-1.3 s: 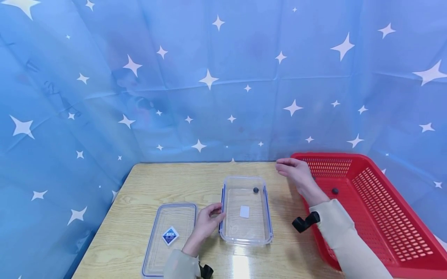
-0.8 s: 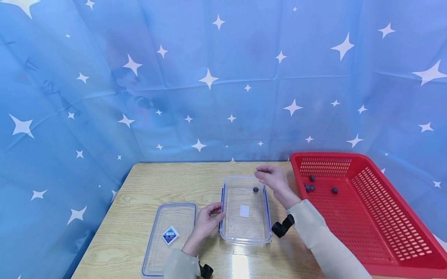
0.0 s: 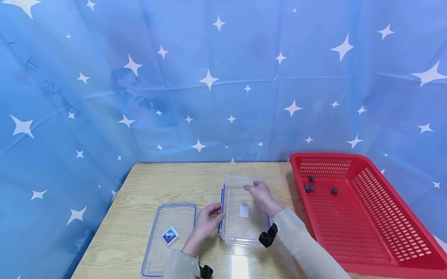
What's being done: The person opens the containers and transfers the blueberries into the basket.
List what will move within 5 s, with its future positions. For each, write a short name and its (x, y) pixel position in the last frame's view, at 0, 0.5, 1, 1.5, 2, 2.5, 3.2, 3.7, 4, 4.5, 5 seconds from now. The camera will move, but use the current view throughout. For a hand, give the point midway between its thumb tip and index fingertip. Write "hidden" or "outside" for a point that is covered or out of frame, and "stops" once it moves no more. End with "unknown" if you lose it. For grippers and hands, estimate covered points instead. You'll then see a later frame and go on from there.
dark round blueberry: hidden hidden hidden (235, 189) (229, 190) (228, 193) (234, 177) (260, 167) (280, 167) (313, 172) (328, 180)
right hand: (255, 185) (254, 188) (247, 189) (242, 189) (236, 189) (234, 195) (239, 178) (265, 167) (285, 167) (316, 173) (333, 180)

